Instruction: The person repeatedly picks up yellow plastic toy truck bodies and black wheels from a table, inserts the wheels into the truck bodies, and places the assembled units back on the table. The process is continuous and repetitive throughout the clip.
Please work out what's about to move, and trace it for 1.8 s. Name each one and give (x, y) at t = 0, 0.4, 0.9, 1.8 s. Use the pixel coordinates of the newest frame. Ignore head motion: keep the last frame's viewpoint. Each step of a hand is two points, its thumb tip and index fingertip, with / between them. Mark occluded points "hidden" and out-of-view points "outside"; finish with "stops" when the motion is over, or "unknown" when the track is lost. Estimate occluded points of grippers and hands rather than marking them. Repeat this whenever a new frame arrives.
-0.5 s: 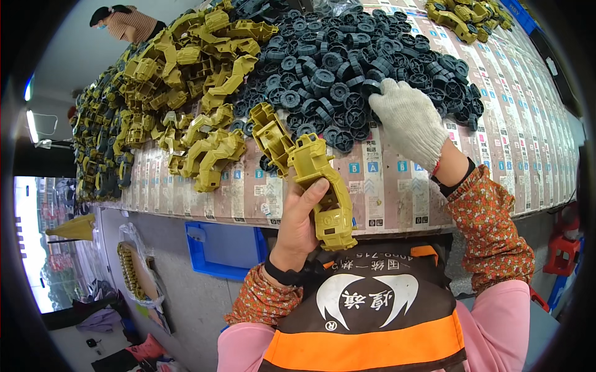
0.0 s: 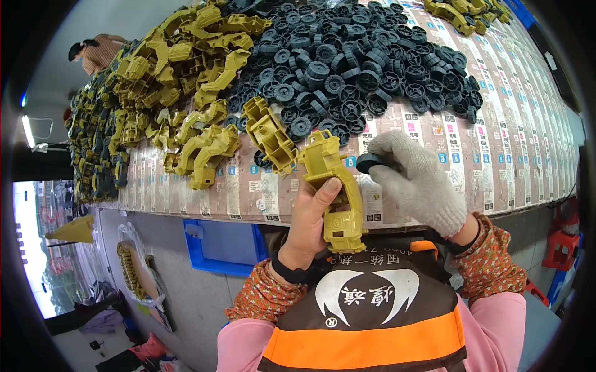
yellow plastic toy truck body: (337, 191) (348, 195) (354, 200) (324, 183)
black toy wheel: (371, 164) (370, 160) (372, 172) (323, 141)
left hand: (335, 180)/(335, 162) (361, 193)/(330, 149) (365, 200)/(339, 153) (312, 165)/(315, 149)
right hand: (378, 165)/(376, 148) (374, 172)/(371, 147) (383, 179)/(375, 162) (399, 132)/(398, 125)

